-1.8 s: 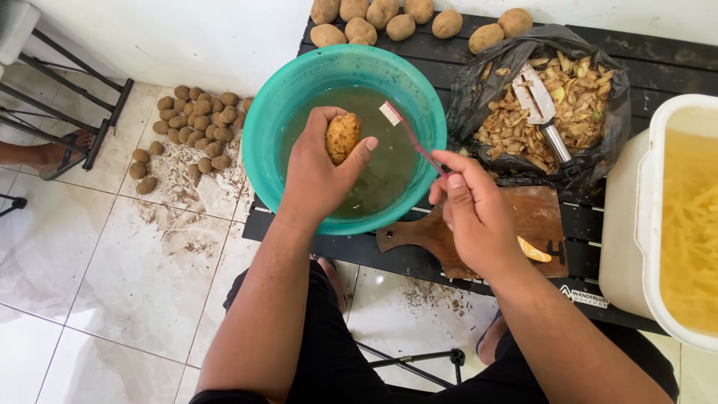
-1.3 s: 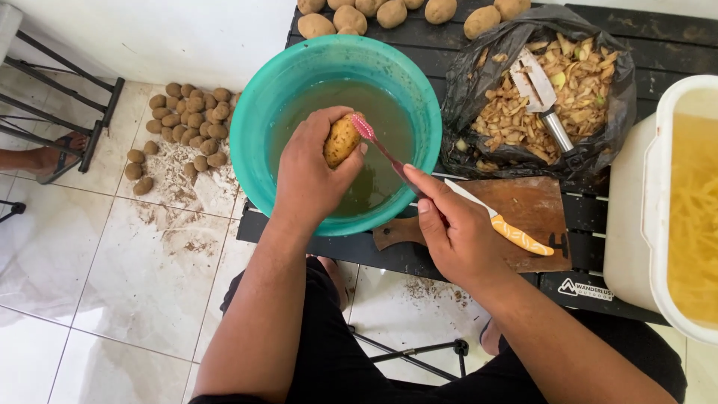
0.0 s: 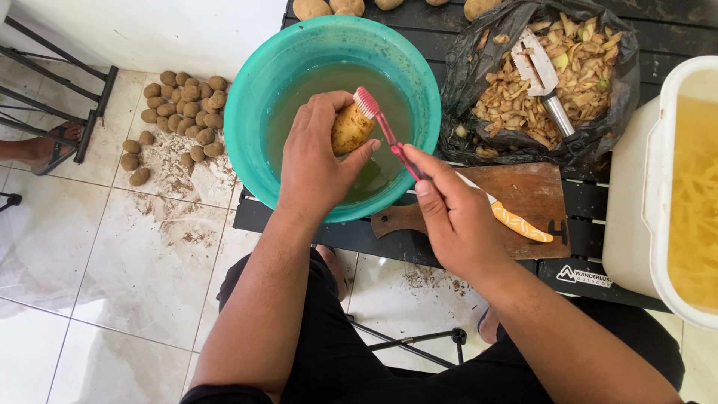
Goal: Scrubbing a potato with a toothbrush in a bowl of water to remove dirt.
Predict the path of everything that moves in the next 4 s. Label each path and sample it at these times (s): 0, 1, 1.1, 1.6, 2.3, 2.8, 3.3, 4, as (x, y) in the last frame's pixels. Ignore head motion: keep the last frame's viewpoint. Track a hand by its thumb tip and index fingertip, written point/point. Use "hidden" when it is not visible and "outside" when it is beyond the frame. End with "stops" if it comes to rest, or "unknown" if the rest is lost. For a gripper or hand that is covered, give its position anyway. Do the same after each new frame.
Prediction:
speckled yellow-brown potato: (351, 130) (347, 130) (349, 128) (344, 120) (344, 119) (344, 119) (341, 118) (347, 115)
left hand: (377, 146)/(352, 100) (384, 138)/(354, 95) (386, 137)/(354, 93) (369, 124)/(347, 89) (366, 124)/(347, 88) (374, 129)/(348, 87) (371, 128)/(345, 86) (367, 124)/(347, 85)

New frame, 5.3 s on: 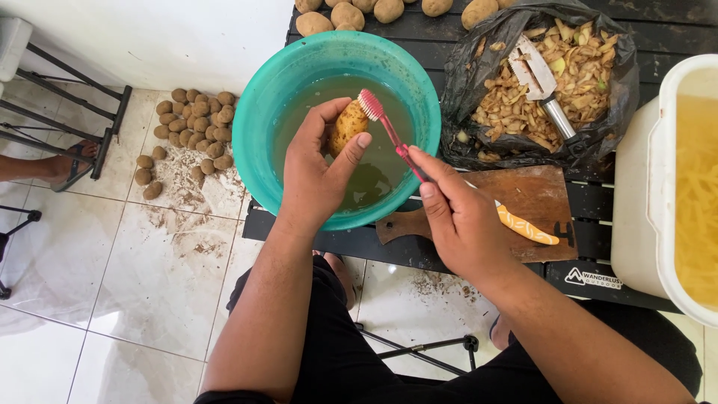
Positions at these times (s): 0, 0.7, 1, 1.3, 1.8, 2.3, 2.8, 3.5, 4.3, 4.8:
pink toothbrush: (402, 149) (400, 152) (402, 149) (394, 159) (396, 158) (403, 150) (400, 151) (389, 161) (393, 158) (385, 164)
right hand: (427, 187)/(408, 151) (426, 185)/(406, 148) (429, 185)/(409, 147) (420, 196)/(401, 159) (424, 192)/(403, 157) (431, 185)/(411, 150) (426, 180)/(406, 145) (418, 197)/(396, 159) (423, 193)/(403, 157) (413, 200)/(391, 165)

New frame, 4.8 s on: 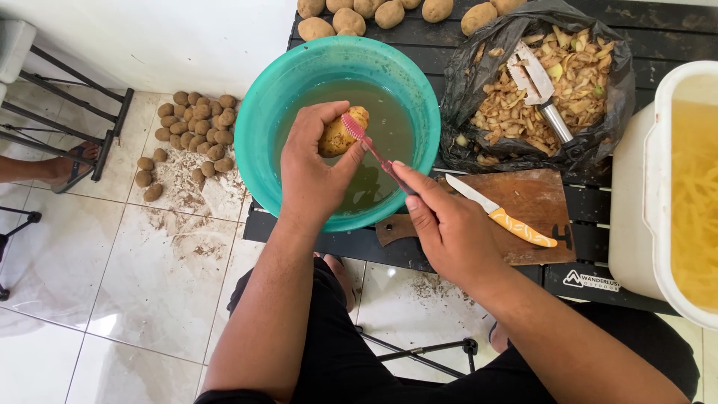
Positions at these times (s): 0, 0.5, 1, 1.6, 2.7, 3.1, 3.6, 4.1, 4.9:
pink toothbrush: (386, 165) (386, 165) (391, 161) (388, 163) (399, 150) (397, 154) (393, 157) (390, 159) (387, 163)
left hand: (371, 142)/(346, 100) (370, 141)/(344, 100) (373, 143)/(349, 103) (371, 141)/(348, 102) (337, 120)/(353, 101) (318, 115)/(359, 107) (313, 115)/(359, 115) stops
right hand: (413, 201)/(392, 166) (412, 201)/(392, 165) (417, 196)/(397, 160) (415, 194)/(393, 157) (425, 185)/(406, 148) (424, 194)/(406, 156) (419, 196)/(400, 159) (416, 195)/(394, 156) (412, 199)/(391, 162)

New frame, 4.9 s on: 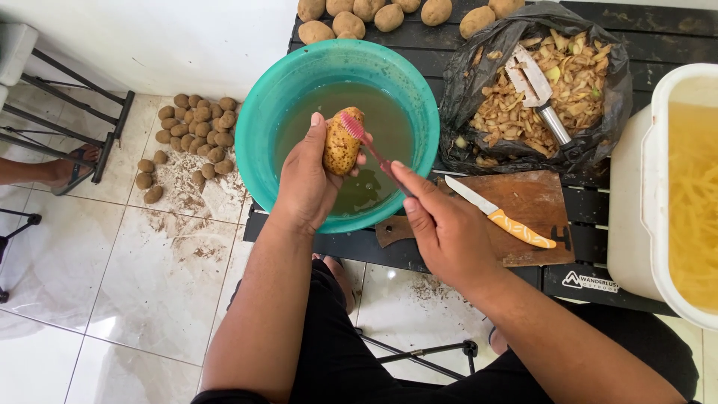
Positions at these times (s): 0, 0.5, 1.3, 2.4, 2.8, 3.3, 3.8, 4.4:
speckled yellow-brown potato: (342, 141) (337, 139) (334, 137) (321, 127) (328, 129) (339, 132) (356, 141) (332, 131)
pink toothbrush: (386, 166) (380, 171) (379, 174) (378, 176) (380, 175) (386, 168) (391, 160) (375, 177)
left hand: (316, 116)/(357, 119) (311, 116)/(349, 120) (307, 117)/(342, 116) (314, 121)/(322, 99) (323, 125)/(329, 99) (331, 130)/(339, 103) (347, 136)/(355, 107) (323, 128)/(331, 104)
right hand: (411, 201)/(390, 164) (414, 204)/(390, 171) (410, 206)/(387, 172) (407, 209)/(384, 175) (409, 207)/(386, 173) (410, 197)/(390, 161) (415, 197)/(398, 158) (396, 211)/(380, 171)

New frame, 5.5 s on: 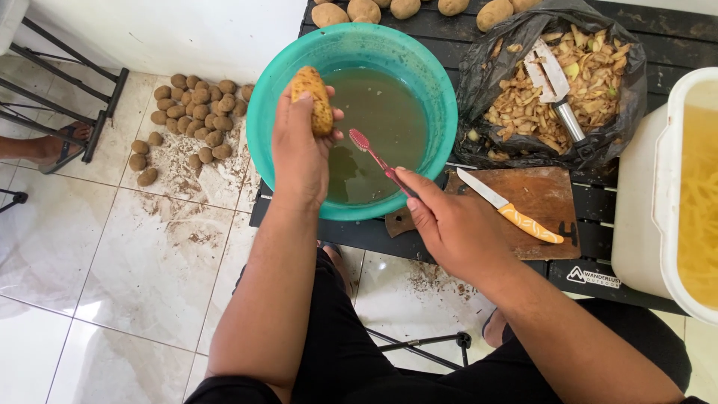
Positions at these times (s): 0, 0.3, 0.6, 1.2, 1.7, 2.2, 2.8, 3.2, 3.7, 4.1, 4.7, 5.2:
speckled yellow-brown potato: (312, 101) (306, 99) (302, 100) (304, 98) (330, 106) (360, 118) (388, 138) (393, 151) stops
pink toothbrush: (389, 173) (415, 152) (420, 123) (392, 160) (401, 111) (414, 143) (435, 151) (426, 168) (436, 160) (429, 165) (428, 164) (436, 157)
left hand: (309, 98)/(308, 75) (316, 95)/(315, 79) (304, 105)/(309, 78) (313, 100)/(320, 93) (304, 95)/(338, 79) (342, 99)/(365, 92) (371, 109)/(406, 118) (383, 122)/(412, 130) (385, 130)/(401, 137) (393, 139)/(407, 142) (394, 140)/(405, 139) (391, 135)/(405, 138)
right hand: (415, 205)/(396, 172) (435, 173)/(429, 155) (431, 131)/(438, 129) (401, 166)/(410, 169) (428, 155)/(421, 118) (441, 160)/(423, 138) (433, 142)/(468, 160) (416, 160)/(452, 163) (426, 160)/(470, 153) (416, 171)/(458, 160) (415, 167)/(458, 155) (426, 162)/(469, 145)

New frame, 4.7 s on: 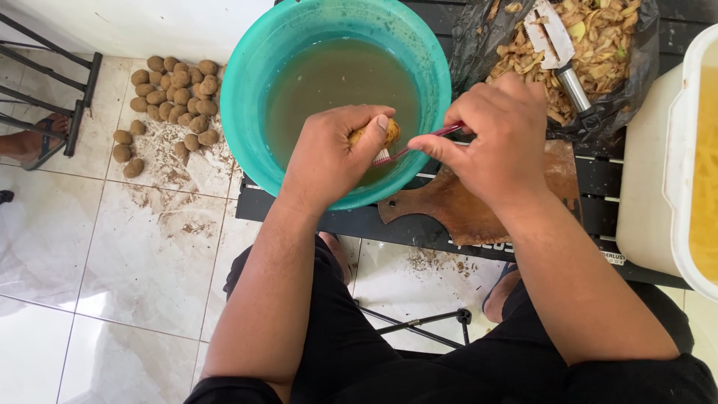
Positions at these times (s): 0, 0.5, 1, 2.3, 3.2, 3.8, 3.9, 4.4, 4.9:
speckled yellow-brown potato: (374, 135) (375, 131) (377, 130) (371, 125) (275, 87) (296, 95) stops
pink toothbrush: (421, 144) (429, 135) (431, 133) (429, 134) outside (425, 9) (435, 42) (436, 50) (403, 90)
left hand: (381, 119)/(394, 116) (378, 113)/(394, 116) (379, 111)/(396, 113) (372, 109)/(389, 107) (260, 65)/(294, 72) (290, 74)/(315, 80) (291, 73)/(316, 100) (294, 74)/(317, 101) (299, 71)/(318, 84)
right hand: (406, 147)/(453, 132) (418, 141)/(464, 121) (419, 140)/(466, 119) (417, 140)/(463, 124) (447, 27)/(454, 41) (495, 9)/(473, 33) (500, 10)/(472, 38) (508, 24)/(479, 53) (412, 77)/(429, 59)

